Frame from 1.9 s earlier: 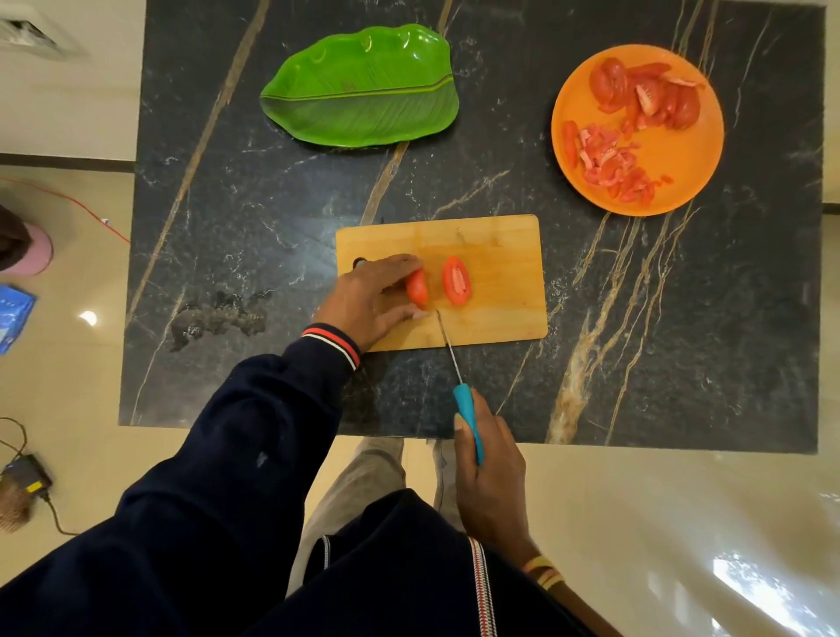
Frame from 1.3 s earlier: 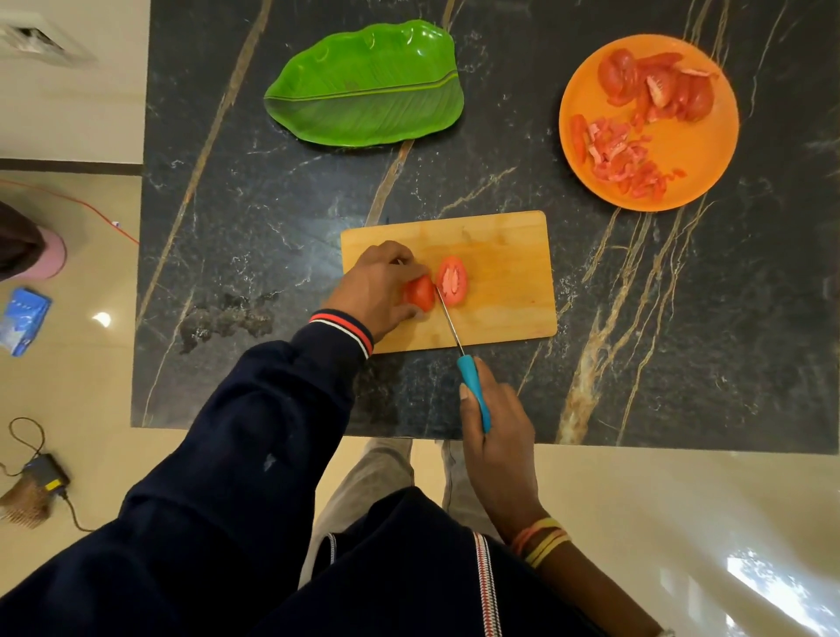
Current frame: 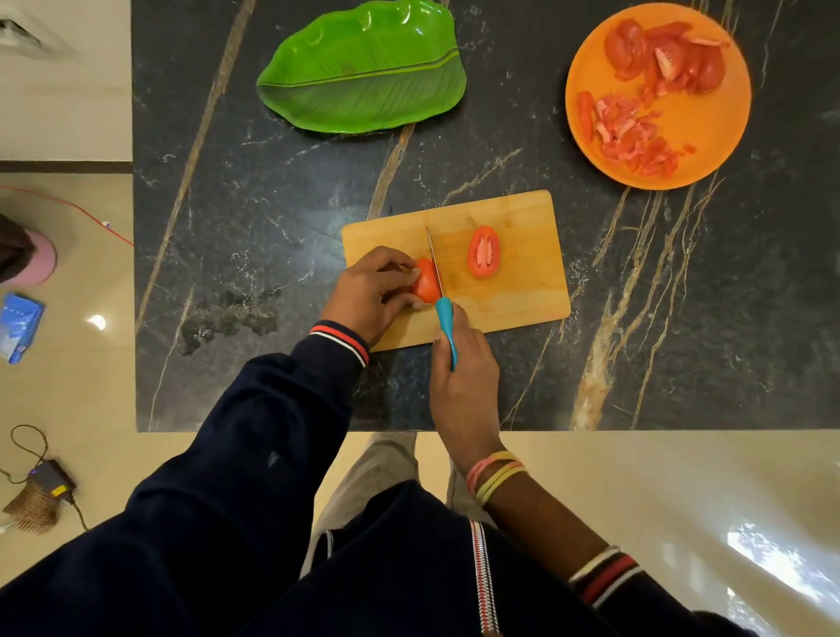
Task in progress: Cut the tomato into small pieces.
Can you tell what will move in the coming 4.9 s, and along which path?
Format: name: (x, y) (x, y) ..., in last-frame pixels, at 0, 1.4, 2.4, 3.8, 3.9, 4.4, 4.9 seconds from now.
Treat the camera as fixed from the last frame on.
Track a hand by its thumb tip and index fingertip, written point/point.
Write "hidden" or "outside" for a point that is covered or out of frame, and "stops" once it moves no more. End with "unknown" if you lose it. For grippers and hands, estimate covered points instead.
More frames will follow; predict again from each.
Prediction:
knife with blue handle: (444, 299) (438, 316) (430, 322) (482, 339) (480, 340) (459, 337) (453, 335)
left hand: (421, 297)/(416, 278) (413, 292)/(413, 278) (406, 291)/(410, 280) (410, 285)/(452, 288) (413, 287)/(448, 286) (396, 303)/(419, 256) (430, 300)/(412, 258)
right hand: (443, 333)/(458, 302) (433, 352)/(452, 318) (425, 357)/(448, 323) (475, 376)/(497, 345) (474, 376)/(495, 346) (461, 369)/(475, 337) (455, 367)/(467, 331)

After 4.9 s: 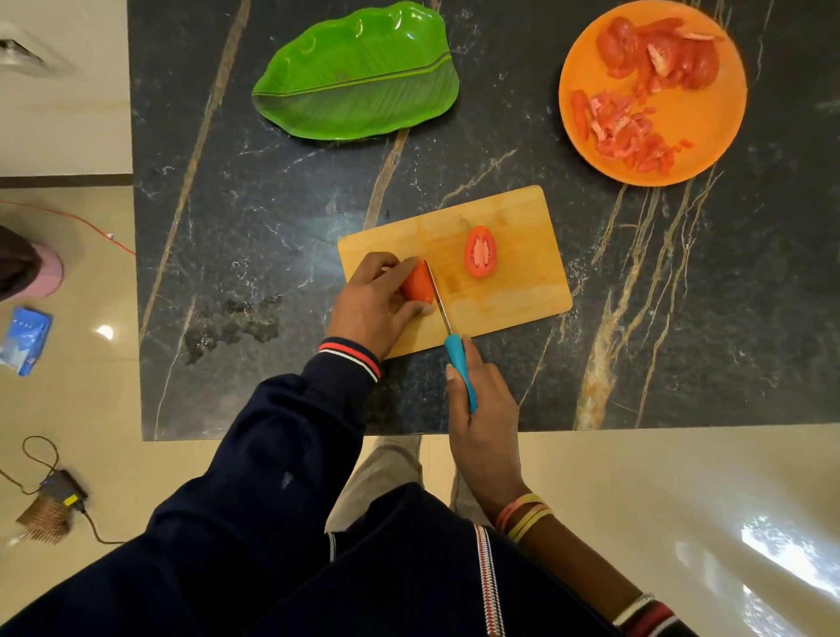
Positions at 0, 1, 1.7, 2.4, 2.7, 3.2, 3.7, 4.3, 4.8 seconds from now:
knife with blue handle: (453, 338) (435, 300) (449, 351) (463, 328) (462, 330) (449, 321) (444, 318) (451, 338) (472, 380)
left hand: (429, 303)/(410, 262) (412, 295)/(409, 268) (423, 337)/(413, 267) (439, 335)/(422, 271) (431, 309)/(416, 264) (430, 303)/(416, 264) (425, 298)/(418, 266) stops
right hand: (455, 370)/(467, 334) (438, 333)/(450, 298) (452, 384)/(462, 349) (465, 360)/(477, 328) (463, 363)/(475, 331) (453, 353)/(466, 319) (447, 351)/(461, 317) (454, 371)/(466, 338) (474, 412)/(484, 376)

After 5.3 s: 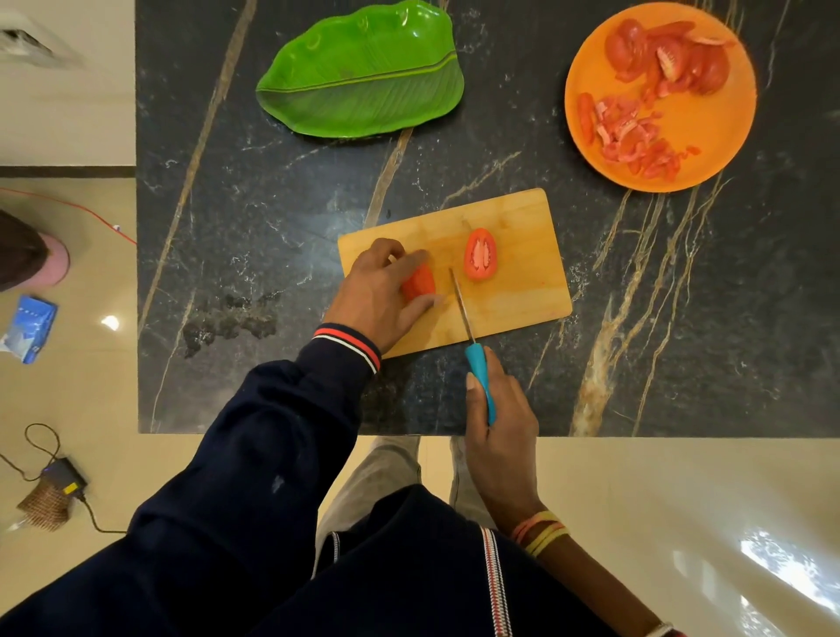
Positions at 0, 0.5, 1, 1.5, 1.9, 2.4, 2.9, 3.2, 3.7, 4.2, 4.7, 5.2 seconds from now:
knife with blue handle: (474, 345) (542, 329) (523, 328) (492, 323) (494, 311) (490, 317) (476, 291) (493, 335) (488, 331) (469, 292) (495, 354) (476, 322)
tomato half: (480, 253) (476, 248) (462, 283) (462, 286) (461, 282) stops
left hand: (432, 295)/(420, 256) (479, 246)/(473, 235) (461, 295)/(452, 269) (463, 293)/(462, 260) (464, 300)/(450, 265) (463, 296)/(441, 266) (452, 290)/(440, 270) (449, 286)/(440, 269) (450, 292)/(435, 273) (445, 287)/(439, 273) stops
right hand: (475, 380)/(487, 347) (539, 363)/(554, 333) (521, 361)/(535, 331) (493, 354)/(505, 325) (497, 345)/(509, 313) (494, 349)/(505, 315) (483, 321)/(488, 288) (497, 367)/(503, 332) (496, 365)/(502, 329) (476, 324)/(485, 289) (499, 391)/(509, 355) (483, 355)/(491, 318)

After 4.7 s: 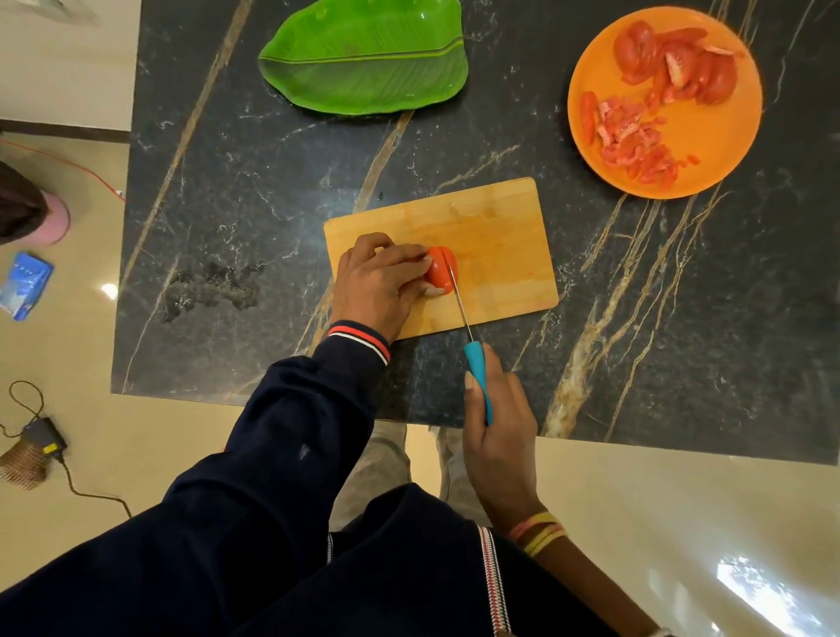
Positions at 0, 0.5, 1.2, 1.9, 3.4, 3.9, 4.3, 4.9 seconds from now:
knife with blue handle: (472, 343) (457, 309) (476, 368) (547, 258) (507, 236) (501, 203) (496, 204) (461, 285)
left hand: (430, 278)/(426, 261) (427, 278)/(425, 261) (423, 279)/(423, 262) (454, 272)/(453, 252) (443, 284)/(477, 252) (444, 282)/(439, 244) (438, 278)/(446, 232) (439, 273)/(440, 251)
right hand: (472, 379)/(487, 345) (460, 343)/(473, 307) (477, 407)/(491, 368) (538, 294)/(560, 264) (500, 268)/(513, 251) (497, 233)/(505, 218) (492, 235)/(499, 217) (459, 315)/(474, 288)

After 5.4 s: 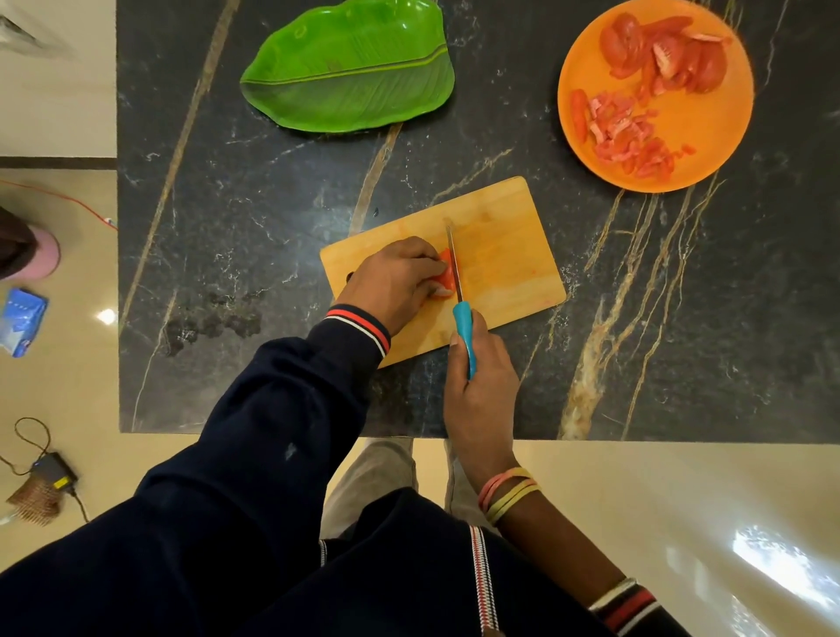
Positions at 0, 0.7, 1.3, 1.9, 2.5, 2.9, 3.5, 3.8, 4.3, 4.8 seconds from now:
knife with blue handle: (462, 303) (456, 279) (455, 286) (471, 385) (463, 239) (464, 240) (473, 244) (481, 253) (484, 234) (479, 234)
tomato half: (417, 305) (417, 305) (417, 305) (417, 305) (417, 305) (410, 286) (422, 275) (425, 276) (430, 269) (430, 269)
tomato half: (446, 271) (447, 269) (447, 269) (447, 272) (444, 278) (441, 277) (443, 279) (446, 285) (455, 290) (457, 285)
left hand: (440, 283)/(441, 270) (433, 279)/(442, 267) (440, 281)/(446, 264) (438, 283)/(444, 263) (446, 304)/(446, 244) (443, 317)/(394, 262) (439, 309)/(432, 244) (429, 299)/(449, 246) (445, 305)/(435, 290) (450, 302)/(444, 285)
right hand: (460, 338)/(477, 309) (450, 314)/(471, 284) (449, 323)/(469, 292) (468, 418)/(480, 388) (470, 267)/(474, 244) (468, 267)/(474, 246) (470, 267)/(476, 250) (475, 277)/(475, 265) (478, 265)/(488, 243) (465, 273)/(478, 284)

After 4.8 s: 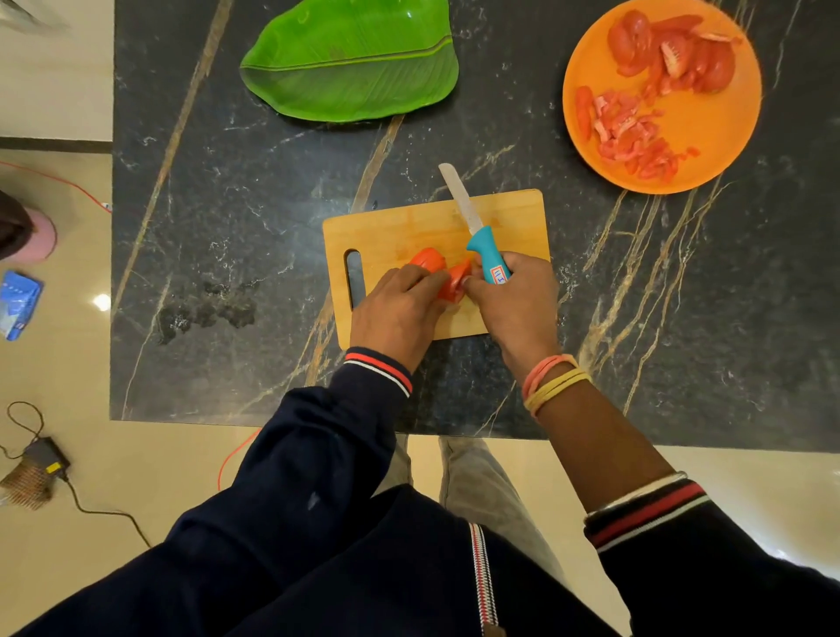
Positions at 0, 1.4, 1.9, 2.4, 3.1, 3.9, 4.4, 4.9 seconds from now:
knife with blue handle: (478, 230) (473, 233) (484, 226) (449, 243) (487, 263) (477, 322) (454, 308) (454, 293)
tomato half: (427, 263) (432, 259) (430, 248) (430, 248) (441, 245) stops
tomato half: (454, 281) (445, 282) (433, 278) (437, 278) (440, 279) (432, 278) stops
left hand: (446, 298)/(441, 281) (426, 294)/(417, 243) (433, 301)/(406, 264) (423, 284)/(425, 277) (418, 281)/(437, 237) (410, 279)/(423, 246) (421, 277)/(435, 241) (429, 252)/(436, 230)
right hand: (462, 268)/(475, 281) (454, 273)/(469, 274) (459, 268)/(471, 272) (441, 287)/(464, 269) (491, 289)/(484, 284) (468, 352)/(489, 328) (445, 341)/(472, 311) (446, 325)/(472, 297)

